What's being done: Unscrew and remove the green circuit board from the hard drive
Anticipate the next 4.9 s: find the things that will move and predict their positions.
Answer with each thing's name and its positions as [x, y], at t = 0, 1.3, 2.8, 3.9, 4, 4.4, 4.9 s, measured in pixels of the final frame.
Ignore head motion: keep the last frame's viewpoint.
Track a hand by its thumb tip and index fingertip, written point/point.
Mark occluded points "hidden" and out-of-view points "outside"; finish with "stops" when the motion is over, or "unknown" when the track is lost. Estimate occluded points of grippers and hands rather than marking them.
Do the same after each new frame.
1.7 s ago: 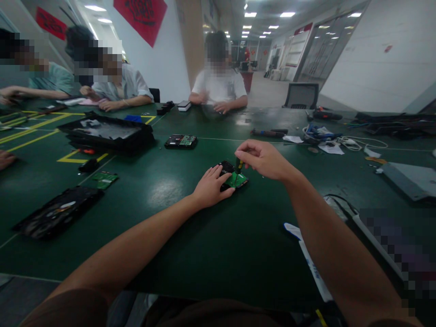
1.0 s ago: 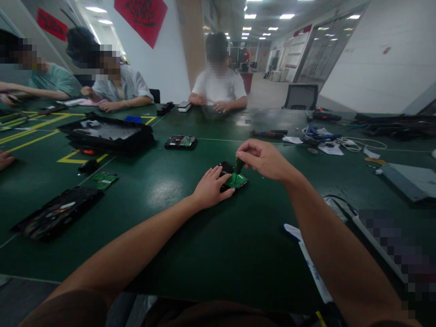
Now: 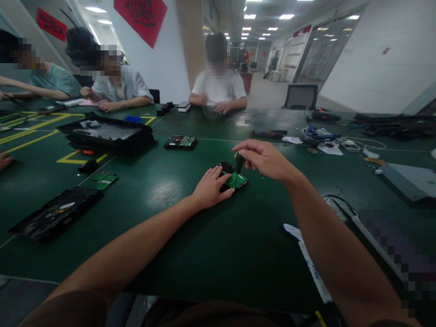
right hand: [239, 152]/[233, 153] [238, 150]/[237, 152] [246, 141]/[242, 146] [245, 143]/[239, 147] [243, 145]/[240, 149] stops

